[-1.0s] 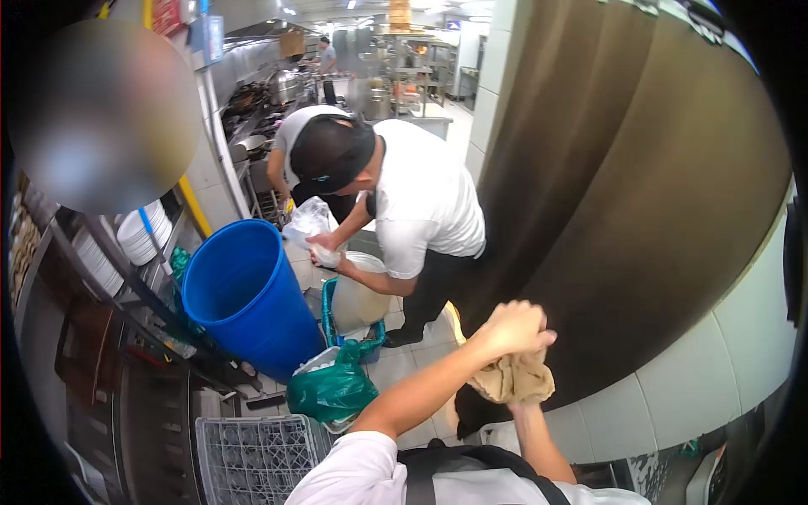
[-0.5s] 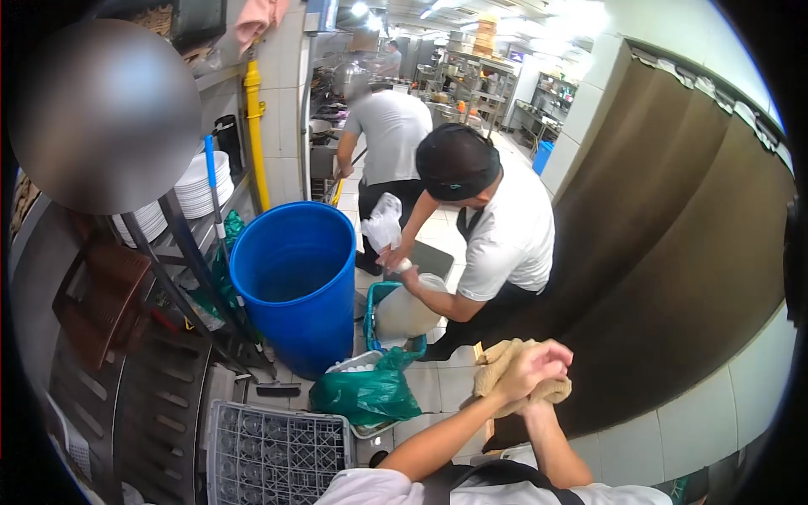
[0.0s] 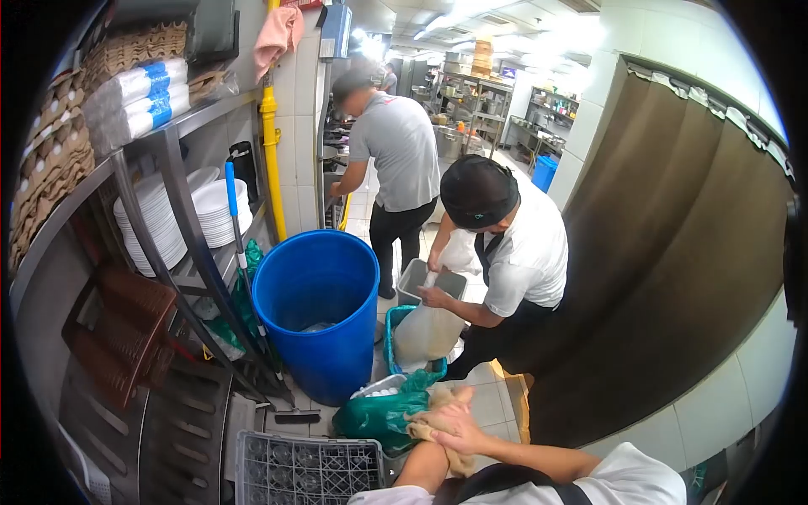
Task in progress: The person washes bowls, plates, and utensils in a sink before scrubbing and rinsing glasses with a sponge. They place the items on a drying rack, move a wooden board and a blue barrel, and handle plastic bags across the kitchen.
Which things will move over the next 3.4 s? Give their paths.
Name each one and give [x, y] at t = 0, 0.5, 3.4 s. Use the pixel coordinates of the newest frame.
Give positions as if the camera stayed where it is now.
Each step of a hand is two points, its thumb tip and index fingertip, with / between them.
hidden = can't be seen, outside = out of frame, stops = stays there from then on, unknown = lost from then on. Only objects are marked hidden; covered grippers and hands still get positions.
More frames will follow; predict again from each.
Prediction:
beige towel: [438, 425] [422, 413] hidden
dark brown curtain: [656, 259] [656, 259] [660, 275]
left hand: [457, 393]/[466, 393] [406, 394]/[412, 388] [733, 223]/[743, 207]
right hand: [435, 438]/[425, 418] [411, 406]/[408, 387] [672, 301]/[690, 306]

